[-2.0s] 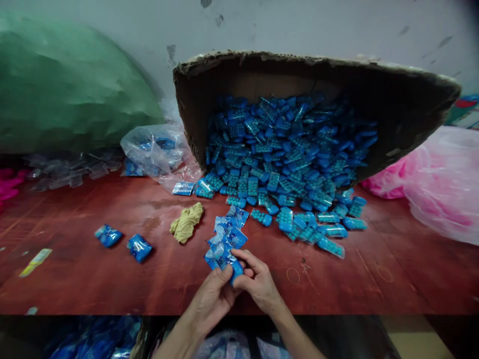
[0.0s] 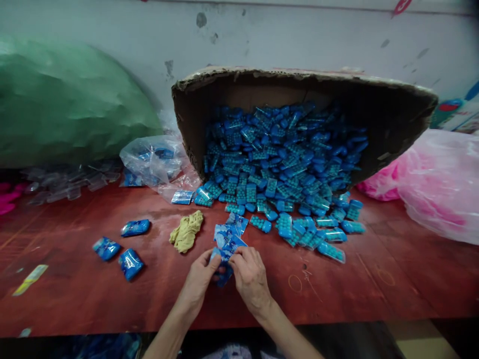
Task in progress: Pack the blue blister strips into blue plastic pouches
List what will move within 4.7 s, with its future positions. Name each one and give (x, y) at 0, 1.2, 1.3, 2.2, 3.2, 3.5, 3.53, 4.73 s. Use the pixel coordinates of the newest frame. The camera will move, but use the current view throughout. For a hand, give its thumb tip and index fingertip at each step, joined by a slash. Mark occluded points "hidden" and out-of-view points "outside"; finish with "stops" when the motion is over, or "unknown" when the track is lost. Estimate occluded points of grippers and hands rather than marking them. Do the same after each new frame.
blue plastic pouch: (224, 256) (224, 265) (224, 265) (224, 263) (229, 260) (227, 265) (228, 268) (131, 240)
blue blister strip: (260, 223) (259, 221) (258, 222) (244, 266) (242, 271) (234, 277) (235, 281) hidden
left hand: (220, 253)/(223, 253) (221, 255)/(220, 271) (220, 256)/(219, 270) (219, 253)/(221, 263) (221, 254)/(230, 260) (223, 256)/(228, 259) (224, 257)/(229, 258) (163, 255)/(174, 249)
right hand: (232, 260)/(227, 264) (253, 228)/(252, 221) (257, 228)/(255, 220) (243, 274)/(233, 264) (237, 276)/(235, 264) unknown

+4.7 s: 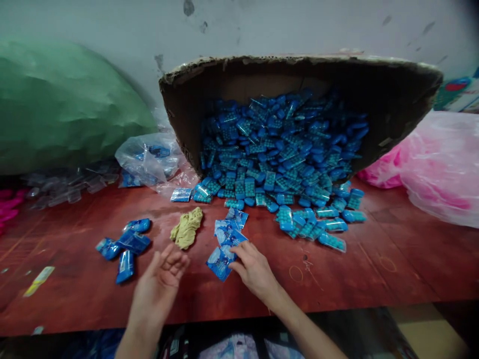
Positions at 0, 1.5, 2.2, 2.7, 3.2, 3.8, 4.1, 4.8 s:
blue plastic pouch: (220, 263) (218, 258) (223, 254) (221, 253) (217, 258) (212, 254) (219, 252) (224, 257)
left hand: (163, 253)/(174, 246) (211, 268)/(208, 252) (194, 234)/(194, 235) (209, 261)/(206, 251) (221, 268)/(217, 264) (216, 260)/(212, 262) (224, 259)/(222, 260) (233, 256)/(228, 261)
right hand: (232, 263)/(229, 254) (221, 273)/(223, 260) (232, 270)/(227, 270) (229, 257)/(229, 257) (228, 266)/(226, 273) (234, 249)/(226, 246) (223, 256)/(224, 263) (228, 253)/(229, 260)

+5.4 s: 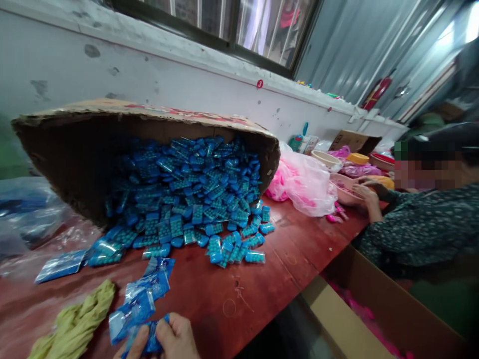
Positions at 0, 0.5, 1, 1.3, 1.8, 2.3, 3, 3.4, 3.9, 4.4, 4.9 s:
blue plastic pouch: (142, 340) (147, 345) (151, 349) (141, 352) (139, 339) (131, 330) (130, 332) (135, 333) (134, 346) outside outside
blue blister strip: hidden hidden (216, 271) (202, 288) (159, 325) (160, 317) (159, 319) (159, 323) (147, 350) outside outside
right hand: (153, 317)/(155, 334) (236, 265)/(235, 258) (212, 273)/(216, 265) (196, 279)/(201, 276) (162, 304)/(160, 308) (163, 299)/(163, 304) (161, 308)/(163, 306) (158, 320)/(159, 312) (145, 353)/(144, 331) outside/(140, 329) outside/(129, 356)

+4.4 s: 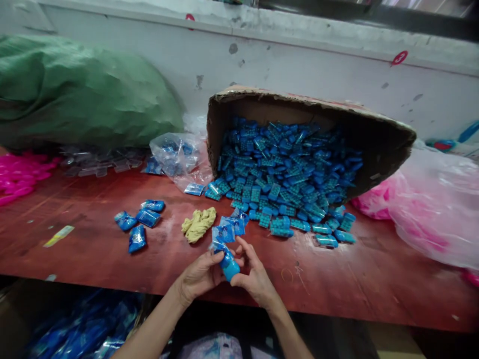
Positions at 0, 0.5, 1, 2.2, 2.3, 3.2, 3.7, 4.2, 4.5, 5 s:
blue plastic pouch: (226, 259) (229, 259) (226, 259) (158, 223) stops
blue plastic pouch: hidden hidden hidden (219, 234) (215, 234) (225, 233) (224, 236) (225, 249) (228, 248) (224, 255)
left hand: (227, 254)/(234, 253) (232, 260)/(240, 258) (234, 261)/(242, 261) (203, 227)/(206, 223) (202, 223)/(205, 225) (212, 234)/(202, 223) (221, 244)/(214, 236) (228, 245)/(226, 245) (229, 242)/(227, 249) (222, 246)/(223, 254)
right hand: (229, 280)/(236, 240) (232, 278)/(231, 248) (233, 270)/(232, 249) (224, 235)/(226, 232) (217, 232)/(216, 224) (237, 235)/(233, 233) (236, 247)/(230, 243) (232, 247)/(230, 252) (233, 242)/(230, 256) (276, 240)/(274, 233)

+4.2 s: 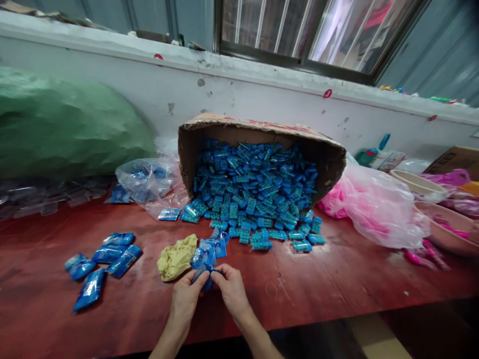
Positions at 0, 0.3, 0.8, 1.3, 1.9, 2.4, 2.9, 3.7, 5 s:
blue plastic pouch: (205, 276) (207, 274) (204, 283) (205, 280) (209, 285) (208, 287) (206, 287) (207, 293) (70, 353)
blue blister strip: hidden hidden (255, 250) (227, 280) (227, 288) (216, 295) (211, 297) (213, 305) hidden
left hand: (208, 271)/(206, 271) (208, 267)/(208, 276) (201, 273)/(203, 282) (200, 272)/(203, 282) (204, 275)/(205, 281) (201, 275)/(204, 280) (204, 284)/(212, 275) (208, 292)/(216, 286) (114, 319)/(101, 302)
right hand: (212, 272)/(210, 278) (212, 267)/(211, 283) (257, 255)/(255, 248) (228, 275)/(225, 272) (223, 284)/(219, 276) (218, 289)/(212, 284) (210, 306)/(215, 264) (207, 320)/(208, 281) (208, 256)/(209, 257)

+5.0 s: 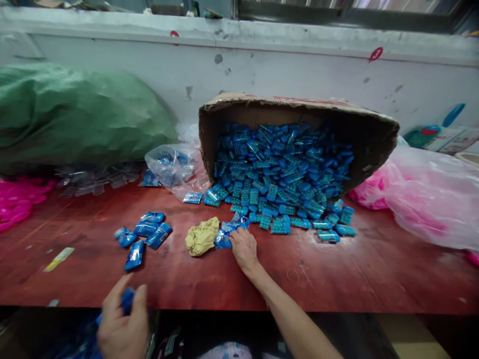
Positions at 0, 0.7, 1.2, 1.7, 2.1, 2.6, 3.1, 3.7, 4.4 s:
blue plastic pouch: (225, 240) (227, 239) (227, 248) (230, 246) (230, 247) (230, 251) (231, 255) stops
blue blister strip: hidden hidden hidden hidden (263, 224) (264, 243) (264, 243) (254, 247) (249, 255)
left hand: (154, 281)/(143, 267) (225, 248)/(220, 246) (231, 243)/(227, 249) (230, 242)/(230, 248) (226, 247)/(227, 253) (229, 248)/(231, 253) (230, 252)/(233, 258) (227, 252)/(229, 258) (228, 251)/(227, 255)
right hand: (230, 238)/(230, 239) (235, 235)/(232, 238) (232, 241)/(230, 247) (249, 226)/(249, 227) (260, 225)/(261, 215) (240, 252)/(235, 234) (240, 255)/(233, 242) (257, 237)/(255, 235) (254, 246)/(252, 244)

